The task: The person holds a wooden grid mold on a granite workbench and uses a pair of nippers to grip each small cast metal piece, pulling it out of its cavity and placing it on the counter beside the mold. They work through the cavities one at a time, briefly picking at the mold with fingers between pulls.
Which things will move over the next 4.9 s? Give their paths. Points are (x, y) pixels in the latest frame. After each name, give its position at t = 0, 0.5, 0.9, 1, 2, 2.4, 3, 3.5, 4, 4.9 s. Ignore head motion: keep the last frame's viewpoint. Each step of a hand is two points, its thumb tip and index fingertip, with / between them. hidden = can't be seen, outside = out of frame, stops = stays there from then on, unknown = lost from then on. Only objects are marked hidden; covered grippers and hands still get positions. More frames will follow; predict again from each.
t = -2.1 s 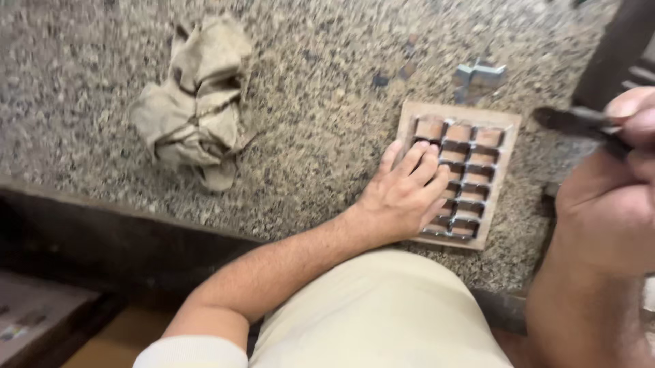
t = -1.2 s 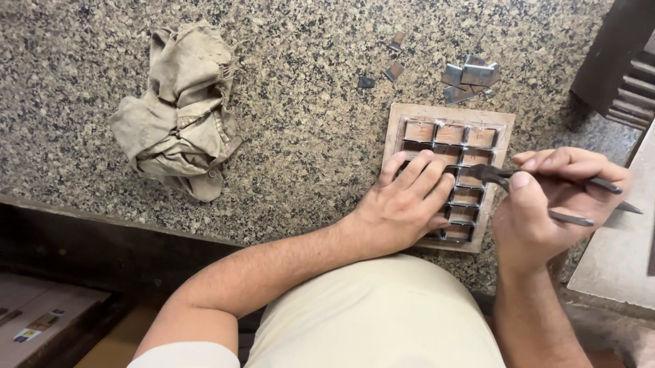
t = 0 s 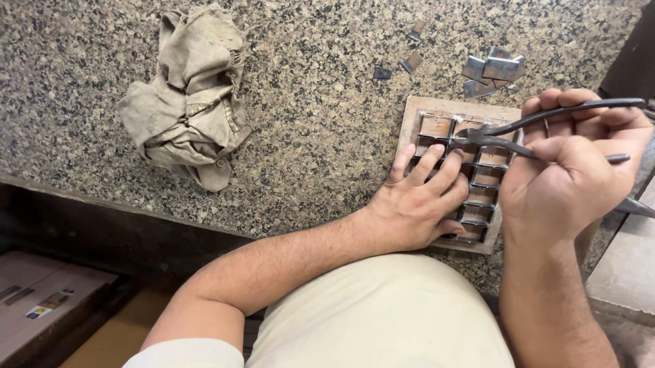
dark steel nippers: (512, 138) (505, 142) (520, 136) (530, 139) (535, 141) (622, 131) (564, 75) (533, 137) (491, 133) (482, 130)
small flat metal piece: hidden hidden hidden hidden hidden (525, 116) (477, 84) (494, 58) stops
right hand: (550, 144)/(605, 120) (544, 139)/(578, 123) (559, 136)/(607, 99) (579, 137)/(636, 94) (585, 137)/(631, 110) outside (639, 62)/outside (591, 140)/(637, 105) (536, 129)/(580, 101) (520, 129)/(559, 80)

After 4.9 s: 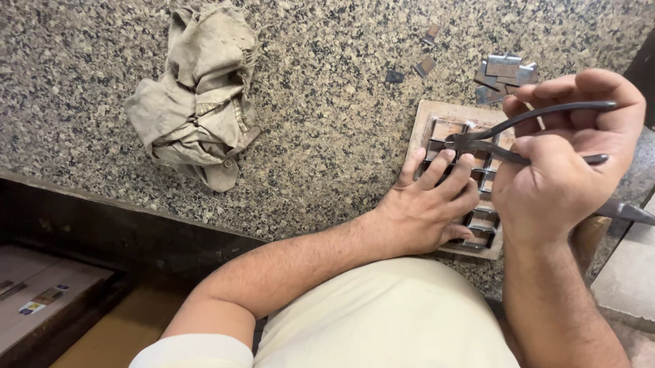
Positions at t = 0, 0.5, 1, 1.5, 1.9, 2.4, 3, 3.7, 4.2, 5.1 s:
dark steel nippers: (499, 141) (473, 131) (583, 132) (634, 111) (597, 159) (593, 162) (605, 159) (629, 162) (629, 167) (593, 156)
wooden grid mold: (470, 179) (464, 177) (469, 181) (483, 185) (496, 184) (501, 187) (507, 185) (509, 188) (508, 188) (499, 184)
small flat metal piece: hidden (434, 140) (506, 129) (501, 42) (510, 25) stops
left hand: (467, 233)/(473, 189) (461, 230)/(470, 186) (467, 237)/(471, 191) (480, 240)/(488, 191) (493, 240)/(502, 190) (498, 242)/(506, 192) (502, 239)/(511, 192) (503, 243)/(515, 195) (504, 243)/(514, 196) (496, 240)/(504, 193)
right hand: (537, 142)/(580, 96) (513, 127)/(547, 75) (650, 120)/(647, 114) outside outside (644, 167)/outside (654, 165)/outside outside outside (650, 166)/outside

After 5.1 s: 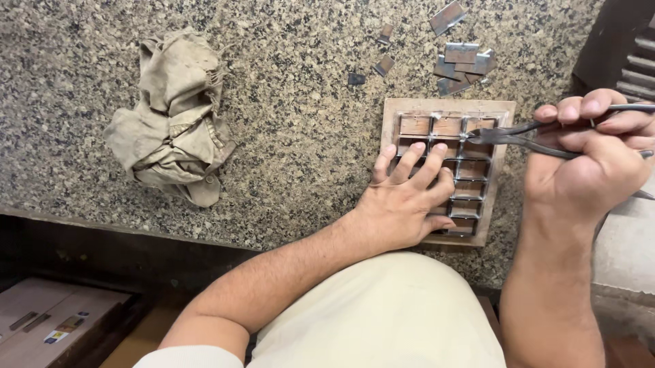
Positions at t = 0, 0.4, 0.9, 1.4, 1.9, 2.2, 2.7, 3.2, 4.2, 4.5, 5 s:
dark steel nippers: (522, 136) (514, 145) (570, 124) (553, 130) (545, 180) (530, 168) (481, 154) (471, 156) (502, 163) (503, 160) (480, 159)
wooden grid mold: (444, 172) (447, 176) (442, 182) (447, 179) (451, 188) (451, 189) (441, 183) stops
small flat metal piece: (465, 137) (466, 138) (503, 117) (441, 42) stops
left hand: (448, 224)/(448, 179) (451, 228)/(452, 182) (450, 234)/(449, 189) (449, 231)/(449, 183) (449, 241)/(451, 190) (442, 242)/(448, 195) (432, 233)/(439, 195) (431, 225)/(441, 195) (432, 234)/(442, 198) (434, 241)/(443, 189) (436, 232)/(442, 189)
right hand: (571, 139)/(609, 128) (554, 138)/(559, 138) (631, 112)/outside (607, 142)/(643, 101) (597, 187)/(635, 159) (577, 174)/(620, 147) (519, 159)/(559, 156) (508, 150)/(535, 156) (546, 168)/(609, 146) (550, 169)/(588, 143) (512, 151)/(519, 150)

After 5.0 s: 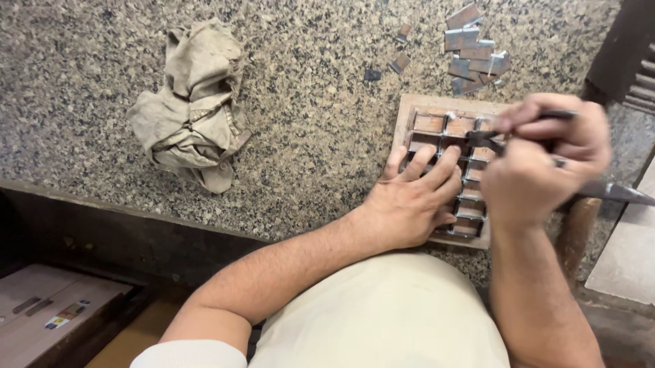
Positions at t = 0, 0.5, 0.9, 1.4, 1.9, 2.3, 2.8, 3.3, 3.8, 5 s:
dark steel nippers: (498, 140) (518, 101) (537, 62) (477, 137) (454, 139) (440, 132) (455, 134) (451, 130) (433, 128) (464, 137)
wooden grid mold: (454, 171) (449, 167) (440, 173) (439, 173) (436, 173) (433, 170) (438, 166) (437, 166) (437, 165) (442, 170)
small flat metal piece: (466, 138) (592, 80) (509, 71) (445, 63) stops
left hand: (449, 218)/(457, 174) (439, 219)/(449, 174) (440, 220)/(444, 168) (426, 225)/(424, 172) (425, 222)/(428, 167) (422, 218)/(431, 166) (420, 227)/(433, 167) (412, 213)/(434, 164) (423, 208)/(437, 161) (421, 196)/(438, 166)
right hand: (531, 133)/(539, 129) (577, 172)/(602, 157) (615, 64)/outside (519, 141)/(561, 103) (488, 144)/(529, 118) (482, 124)/(491, 116) (491, 140)/(529, 102) (490, 139)/(520, 114) (480, 121)/(488, 112) (507, 141)/(543, 122)

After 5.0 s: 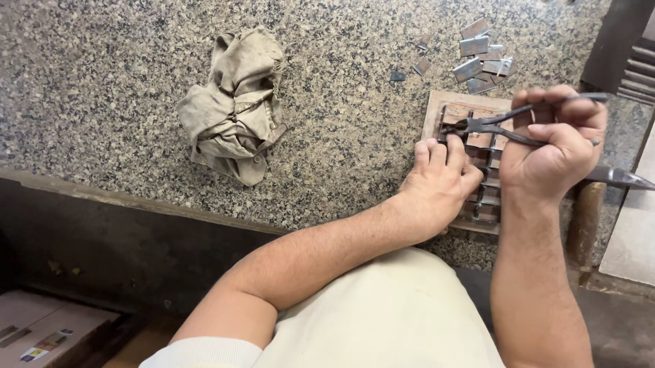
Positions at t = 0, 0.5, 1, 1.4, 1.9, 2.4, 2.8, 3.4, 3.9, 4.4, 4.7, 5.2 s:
dark steel nippers: (498, 125) (492, 59) (559, 82) (532, 142) (513, 139) (484, 126) (478, 121) (471, 124) (518, 131) (498, 121) (491, 114) (491, 136)
wooden grid mold: (473, 163) (472, 162) (480, 157) (484, 153) (483, 154) (475, 153) stops
small flat metal piece: (450, 127) (450, 73) (500, 21) stops
left hand: (453, 188)/(468, 160) (449, 199)/(469, 157) (444, 217)/(465, 153) (441, 206)/(460, 156) (441, 193)/(459, 155) (445, 190)/(454, 153) stops
right hand: (540, 127)/(575, 104) (548, 36)/(557, 30) (614, 88)/(653, 42) (582, 149)/(615, 120) (555, 144)/(584, 123) (519, 119)/(542, 96) (515, 111)/(534, 86) (521, 108)/(524, 88) (570, 118)/(589, 100) (535, 115)/(551, 90) (524, 97)/(545, 61) (519, 125)/(524, 117)

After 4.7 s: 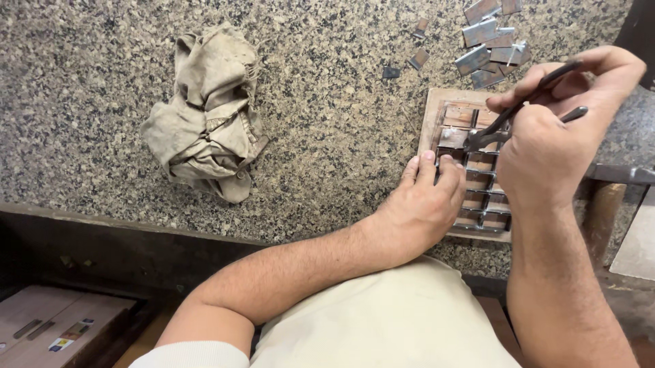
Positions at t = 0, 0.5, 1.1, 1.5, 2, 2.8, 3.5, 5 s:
dark steel nippers: (497, 131) (497, 155) (495, 141) (483, 135) (562, 141) (561, 115) (521, 136) (509, 127)
small flat metal piece: hidden hidden (451, 148) (448, 149) (514, 135) (505, 34) stops
left hand: (446, 204)/(454, 167) (445, 206)/(455, 167) (446, 204)/(453, 167) (447, 206)/(453, 173) (445, 208)/(453, 174) (443, 203)/(458, 163) (451, 204)/(474, 160) (458, 205)/(473, 158)
right hand: (538, 111)/(567, 73) (530, 141)/(537, 137) (529, 144)/(568, 99) (516, 132)/(538, 83) (581, 159)/(592, 138) (620, 124)/outside (560, 129)/(601, 91) (545, 108)/(565, 71)

